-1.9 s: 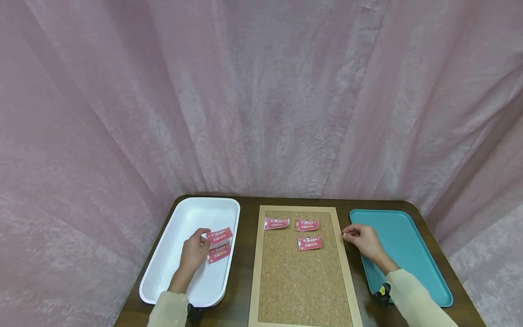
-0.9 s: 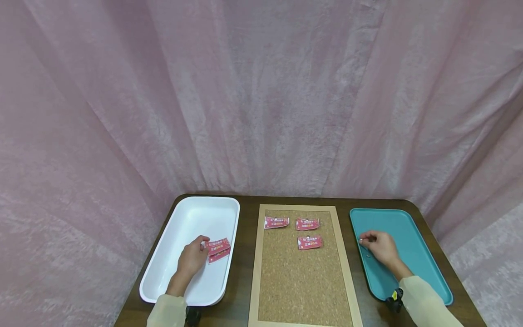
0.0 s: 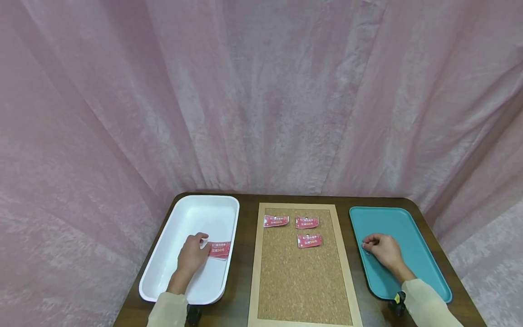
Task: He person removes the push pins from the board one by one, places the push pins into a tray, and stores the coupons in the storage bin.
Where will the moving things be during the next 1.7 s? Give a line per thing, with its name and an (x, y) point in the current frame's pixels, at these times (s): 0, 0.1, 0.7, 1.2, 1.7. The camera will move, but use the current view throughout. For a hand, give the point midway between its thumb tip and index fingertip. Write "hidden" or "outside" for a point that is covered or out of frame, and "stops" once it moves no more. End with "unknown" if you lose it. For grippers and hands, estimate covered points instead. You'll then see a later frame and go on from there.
left hand: (207, 240) (208, 238) (221, 224) (235, 215) (245, 215)
right hand: (360, 244) (360, 244) (349, 233) (331, 226) (320, 225)

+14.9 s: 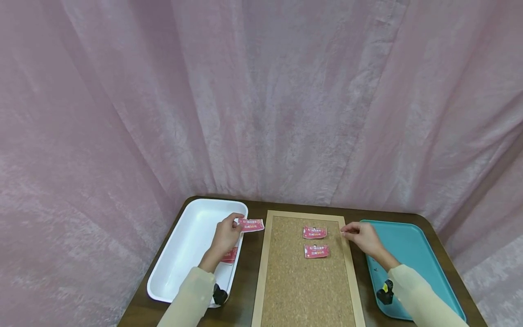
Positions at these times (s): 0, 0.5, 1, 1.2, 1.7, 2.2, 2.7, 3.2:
pink coupon: (251, 224) (244, 226) (240, 230) (237, 230) (228, 234) (225, 243) (222, 247) (224, 254)
small silver push pin: (342, 231) (348, 234) (356, 239) (359, 241) (368, 248) (370, 253) stops
left hand: (241, 220) (236, 222) (230, 224) (227, 225) (219, 230) (216, 237) (213, 241) (220, 232)
right hand: (339, 231) (346, 234) (353, 239) (356, 241) (364, 247) (367, 251) (367, 252) (363, 244)

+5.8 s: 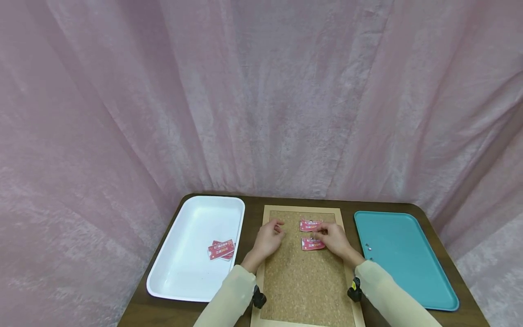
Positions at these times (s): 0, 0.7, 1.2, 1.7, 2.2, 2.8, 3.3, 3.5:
left hand: (282, 227) (292, 233) (298, 235) (301, 234) (305, 236) stops

